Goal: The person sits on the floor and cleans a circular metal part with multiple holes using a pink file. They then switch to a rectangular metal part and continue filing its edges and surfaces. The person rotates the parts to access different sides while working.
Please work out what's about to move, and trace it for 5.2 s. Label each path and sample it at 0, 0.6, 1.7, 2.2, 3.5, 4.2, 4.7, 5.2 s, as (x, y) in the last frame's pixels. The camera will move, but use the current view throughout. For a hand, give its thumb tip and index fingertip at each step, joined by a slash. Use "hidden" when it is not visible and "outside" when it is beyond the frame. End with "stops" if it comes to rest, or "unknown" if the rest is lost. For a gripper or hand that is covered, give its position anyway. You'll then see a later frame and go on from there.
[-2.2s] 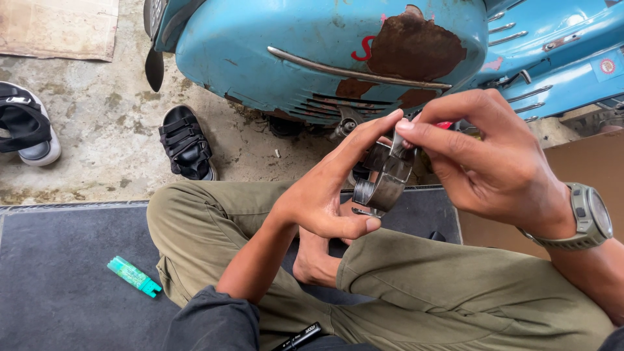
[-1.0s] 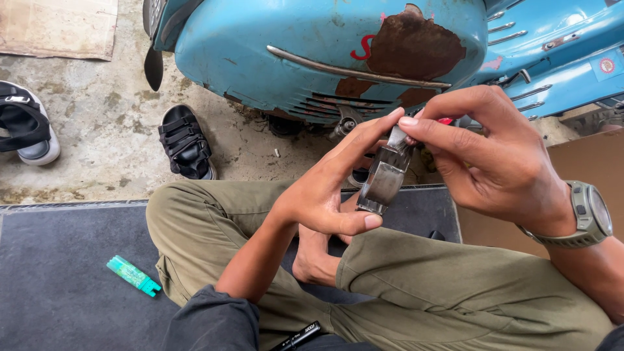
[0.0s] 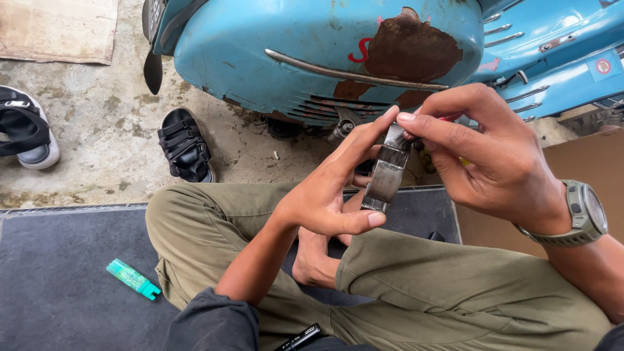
pink-handled cleaning tool: (444, 120) (447, 121) (451, 122) (458, 122) (441, 130) (441, 131) (443, 135) (455, 141)
right hand: (437, 142)/(405, 123) (434, 143)/(408, 122) (436, 141)/(410, 120) (435, 139)/(409, 119) (436, 139)/(411, 114) (437, 139)/(413, 114) (433, 135)/(414, 113) (435, 134)/(418, 111)

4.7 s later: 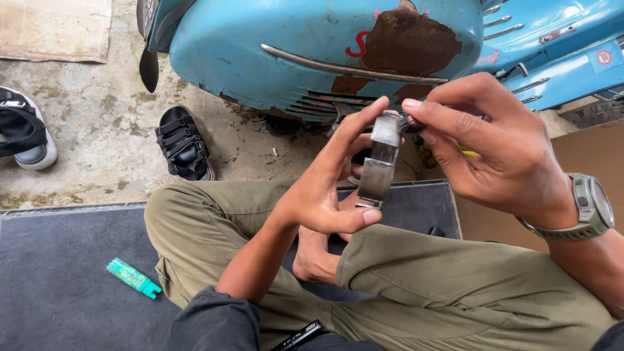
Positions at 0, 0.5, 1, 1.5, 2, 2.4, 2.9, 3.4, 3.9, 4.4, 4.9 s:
pink-handled cleaning tool: (439, 128) (452, 134) (447, 136) (451, 135) (451, 134) (450, 133) (448, 134) stops

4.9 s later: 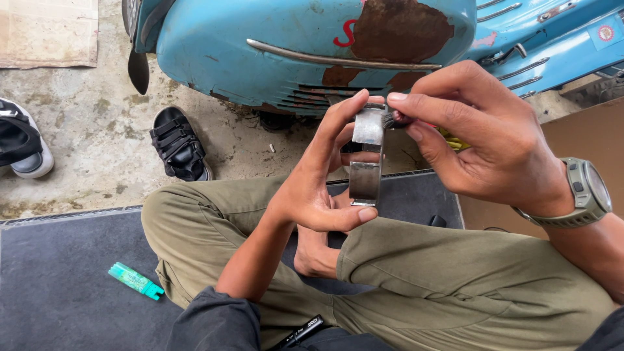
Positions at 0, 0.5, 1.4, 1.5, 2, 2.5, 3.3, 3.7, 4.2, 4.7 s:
round slotted metal clutch housing: (368, 156) (368, 154) (378, 157) (379, 158) (383, 147) (398, 138) (405, 158) (405, 155) (398, 145) (398, 145)
pink-handled cleaning tool: (430, 124) (425, 125) (429, 129) (426, 127) (439, 113) (450, 111) (456, 129) (463, 127) (442, 112) (455, 107)
left hand: (370, 213)/(364, 99) (372, 209)/(365, 98) (381, 217)/(369, 104) (383, 217)/(371, 104) (384, 208)/(377, 90) (395, 195)/(397, 88) (403, 212)/(403, 107) (408, 212)/(399, 105) (408, 198)/(388, 97) (408, 200)/(388, 97)
right hand: (416, 127)/(396, 102) (410, 130)/(389, 108) (419, 133)/(400, 111) (416, 129)/(397, 109) (423, 113)/(408, 88) (435, 120)/(424, 96) (442, 130)/(429, 115) (447, 135)/(435, 121) (434, 156)/(419, 147) (444, 142)/(428, 129)

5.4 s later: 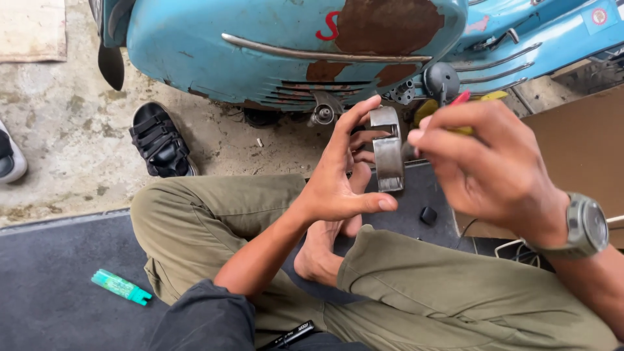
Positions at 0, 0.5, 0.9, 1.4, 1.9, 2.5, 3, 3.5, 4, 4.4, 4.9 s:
round slotted metal clutch housing: (387, 149) (380, 160) (379, 163) (353, 151) (367, 162) (366, 162) (370, 156) (377, 164) (386, 172) (389, 172) (367, 171)
pink-handled cleaning tool: (441, 119) (437, 111) (439, 120) (405, 92) (426, 102) (420, 85) (426, 114) (438, 124) (432, 118) (443, 118) (422, 126)
left hand: (393, 209)/(375, 103) (374, 194)/(381, 109) (370, 189)/(391, 116) (329, 142)/(362, 105) (352, 158)/(382, 109) (353, 159)/(381, 112) (365, 162)/(380, 109) (372, 167)/(390, 117) (381, 179)/(399, 122) (383, 180)/(399, 124) (362, 181)/(370, 118)
right hand: (430, 144)/(416, 137) (419, 149)/(400, 142) (424, 157)/(402, 145) (375, 129)/(359, 115) (394, 142)/(378, 128) (393, 132)/(375, 119) (410, 145)/(398, 140) (416, 148)/(405, 139) (423, 144)/(408, 135) (428, 144)/(416, 135) (414, 163)/(395, 158)

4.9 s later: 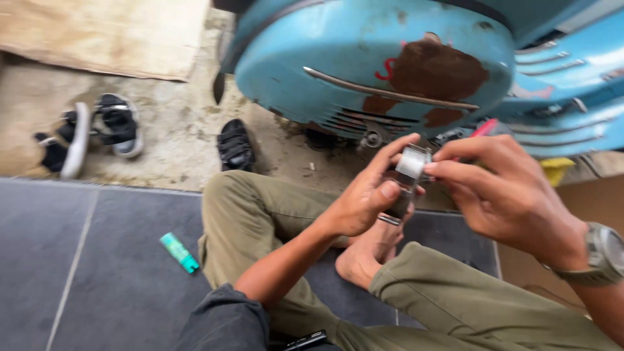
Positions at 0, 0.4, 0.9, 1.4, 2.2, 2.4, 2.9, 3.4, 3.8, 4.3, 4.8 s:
round slotted metal clutch housing: (406, 182) (409, 195) (425, 219) (408, 234) (408, 232) (406, 233) stops
pink-handled cleaning tool: (463, 144) (469, 148) (493, 164) (479, 195) (466, 211) (461, 211) (451, 209) stops
left hand: (398, 186)/(415, 137) (401, 203)/(415, 144) (423, 234)/(429, 163) (393, 237)/(415, 171) (408, 256)/(413, 171) (413, 265)/(409, 173) (409, 278)/(400, 171) stops
right hand: (453, 181)/(433, 171) (455, 179)/(440, 168) (471, 190)/(459, 185) (455, 225)/(439, 217) (462, 222)/(453, 212) (457, 222)/(446, 210) (455, 218)/(443, 207) stops

